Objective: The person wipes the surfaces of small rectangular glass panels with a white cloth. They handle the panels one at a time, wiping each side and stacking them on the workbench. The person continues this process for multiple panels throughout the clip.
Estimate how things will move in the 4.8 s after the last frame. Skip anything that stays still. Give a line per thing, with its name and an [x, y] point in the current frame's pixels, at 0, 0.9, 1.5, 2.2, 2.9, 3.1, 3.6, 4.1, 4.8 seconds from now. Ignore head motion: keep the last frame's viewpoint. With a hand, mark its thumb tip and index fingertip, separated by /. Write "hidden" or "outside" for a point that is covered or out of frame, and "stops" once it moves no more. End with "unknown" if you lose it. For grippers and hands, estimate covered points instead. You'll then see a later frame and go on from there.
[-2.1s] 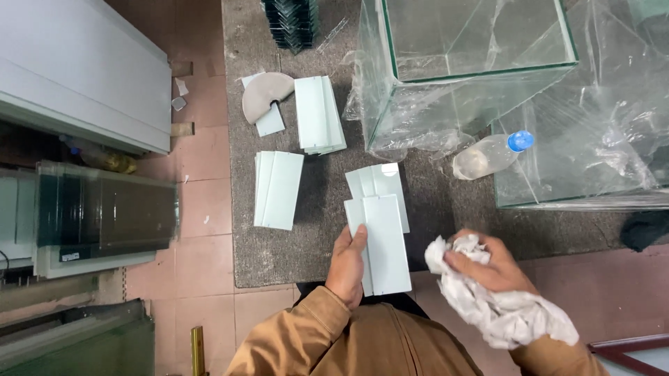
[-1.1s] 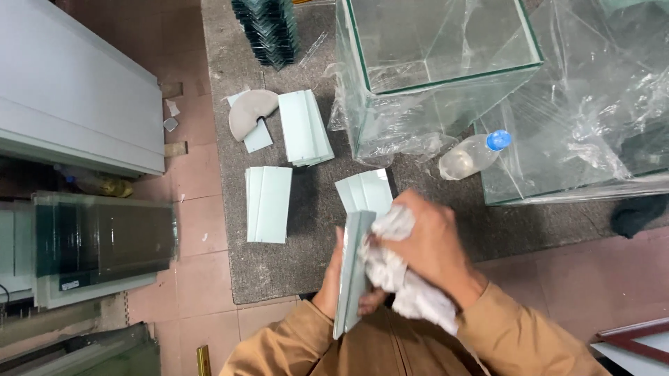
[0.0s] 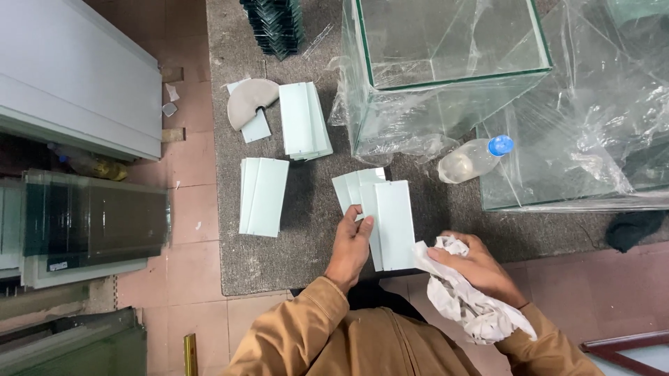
white cloth: [468, 298] [435, 248] [431, 246] [434, 247] [430, 253] [430, 253] [452, 293] [453, 337] [424, 279]
small pale glass panels: [389, 226] [388, 208] [386, 206] stops
left hand: [362, 221]/[367, 216] [365, 204]/[358, 199] [368, 203]/[360, 199] [369, 202]/[362, 198] [366, 204]/[362, 202] stops
right hand: [433, 251]/[441, 250] [395, 219]/[405, 217] [393, 215]/[401, 211] [399, 218]/[404, 213] [402, 221]/[404, 209] [401, 219]/[404, 208] [421, 265]/[419, 251] [429, 328]/[425, 317] [398, 239]/[404, 231]

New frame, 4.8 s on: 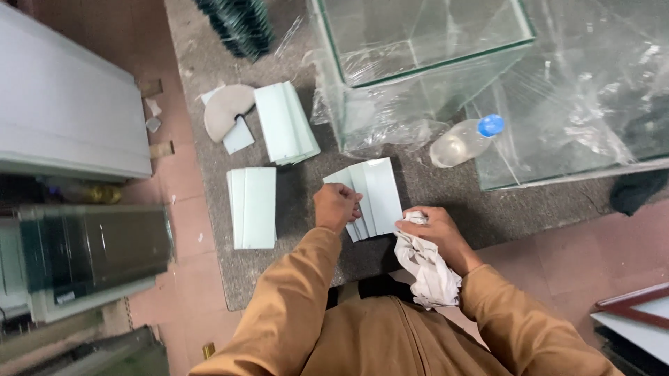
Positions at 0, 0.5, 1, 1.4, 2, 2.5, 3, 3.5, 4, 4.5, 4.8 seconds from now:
white cloth: [426, 266] [437, 253] [440, 251] [438, 249] [438, 250] [443, 259] [485, 278] [459, 267] [418, 256] [436, 266] [454, 272]
small pale glass panels: [376, 198] [376, 198] [376, 198] [376, 198] [370, 196] [358, 199] [401, 213] [388, 202] stops
small pale glass panels: hidden hidden hidden hidden hidden [369, 195] [369, 195] [369, 195] [373, 194] [382, 198] [398, 200]
left hand: [360, 195]/[356, 200] [357, 195]/[356, 199] [358, 195]/[357, 199] [355, 194]/[351, 198] [337, 207]/[332, 197] [346, 205]/[342, 201] [353, 195]/[341, 200] [346, 208]/[334, 203] [346, 203]/[341, 203] [343, 205]/[340, 202] [334, 208]/[328, 200]
right hand: [395, 230]/[401, 220] [392, 225]/[400, 220] [390, 222]/[402, 212] [389, 224]/[401, 212] [389, 224]/[401, 212] [400, 217]/[410, 203] [443, 234]/[453, 224] [436, 218]/[445, 206] [389, 215]/[394, 210] [397, 218]/[412, 205] [413, 224]/[424, 213]

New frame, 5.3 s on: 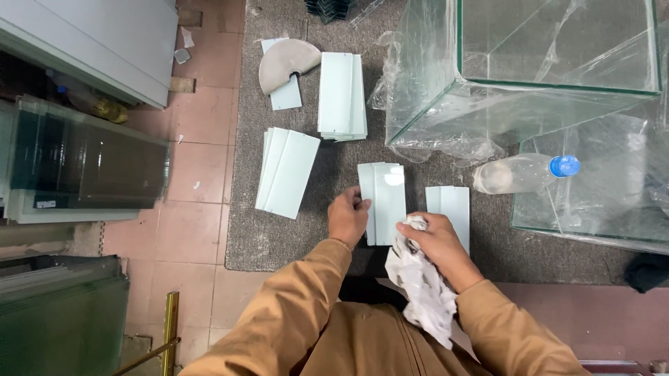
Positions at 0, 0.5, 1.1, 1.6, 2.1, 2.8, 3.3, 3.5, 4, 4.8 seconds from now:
white cloth: [420, 282] [412, 277] [410, 277] [408, 278] [407, 275] [453, 292] [459, 293] [463, 295] [477, 301] [427, 280]
small pale glass panels: [448, 214] [448, 214] [448, 214] [448, 214] [448, 214] [448, 214] [451, 224] [452, 225] [452, 226] [400, 205]
left hand: [369, 202]/[362, 193] [364, 198]/[358, 190] [365, 199]/[358, 194] [364, 198]/[356, 192] [364, 198]/[356, 194] [365, 215]/[351, 193] [377, 245]/[352, 202] [373, 241]/[356, 202] [376, 243]/[369, 213] [376, 208]/[374, 197]
right hand: [395, 226]/[404, 219] [398, 221]/[405, 216] [397, 222]/[403, 211] [396, 221]/[402, 209] [394, 223]/[402, 200] [441, 238]/[456, 233] [462, 241]/[475, 241] [462, 243]/[471, 243] [458, 250]/[465, 242] [414, 223]/[420, 217]

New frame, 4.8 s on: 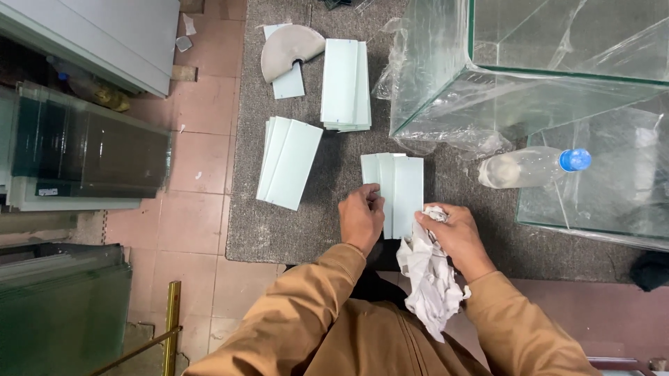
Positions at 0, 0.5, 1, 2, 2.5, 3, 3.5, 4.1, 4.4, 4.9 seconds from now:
white cloth: [429, 274] [426, 268] [427, 267] [425, 267] [425, 268] [466, 296] [436, 279] stops
left hand: [378, 200]/[376, 189] [376, 197]/[374, 184] [379, 200]/[375, 185] [372, 191]/[361, 175] [380, 193]/[373, 188] [380, 195]/[373, 194] [379, 192]/[373, 198] [378, 193]/[372, 191] [383, 188]/[372, 183] [383, 187]/[373, 183]
right hand: [416, 216]/[422, 210] [417, 213]/[423, 207] [415, 211]/[421, 206] [412, 210]/[420, 202] [412, 209]/[419, 202] [429, 241]/[432, 227] [417, 226]/[418, 217] stops

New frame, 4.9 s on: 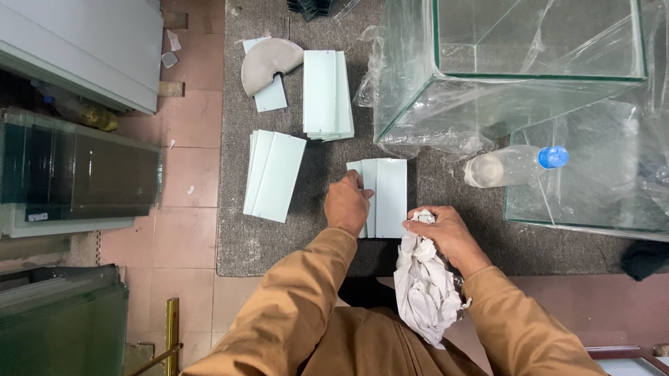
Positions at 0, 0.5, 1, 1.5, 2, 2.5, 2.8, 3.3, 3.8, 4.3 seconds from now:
white cloth: [425, 280] [437, 295] [428, 302] [387, 306] [438, 318] [390, 319] [379, 317] [371, 316] [364, 316] [308, 284]
small pale glass panels: [276, 175] [276, 175] [276, 175] [276, 175] [275, 171] [274, 176] [268, 175] [265, 173] [253, 194] [310, 250]
left hand: [371, 194]/[360, 190] [364, 175]/[357, 156] [363, 177]/[360, 161] [301, 183]/[261, 161] [290, 185]/[255, 160] [294, 193]/[262, 167] [285, 185]/[246, 154] [284, 191]/[244, 156] [259, 187]/[258, 174] [273, 218]/[336, 227]
right hand: [405, 229]/[409, 220] [410, 242]/[415, 231] [395, 253]/[400, 243] [395, 329]/[381, 323] [437, 313]/[442, 309] [392, 313]/[391, 302] [387, 323]/[380, 299] [378, 317]/[372, 297] [375, 339]/[368, 295] [312, 291]/[322, 290]

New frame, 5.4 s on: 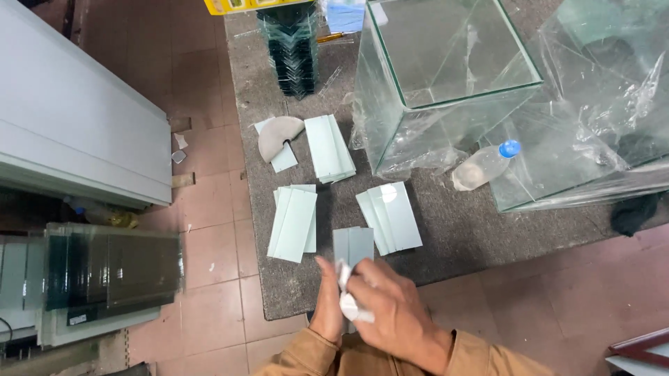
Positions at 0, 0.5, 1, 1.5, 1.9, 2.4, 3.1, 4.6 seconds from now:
white cloth: [350, 295] [450, 304] [479, 290] [484, 275] [462, 246] [445, 244] [456, 247] [450, 260]
small pale glass panels: [353, 259] [380, 262] [415, 253] [429, 242] [414, 223] [398, 225] stops
left hand: [319, 259]/[348, 286] [357, 242]/[375, 239] [398, 239]/[381, 234] [409, 233]/[410, 228] [369, 227]/[364, 221] [385, 226]/[367, 216] [386, 224]/[370, 215] [380, 225]/[369, 215]
right hand: [345, 294]/[346, 287] [435, 273]/[454, 291] [455, 267]/[462, 275] [449, 244]/[457, 252] [427, 226]/[441, 231] [413, 226]/[423, 230] [425, 228]/[427, 230] [424, 244]/[425, 242]

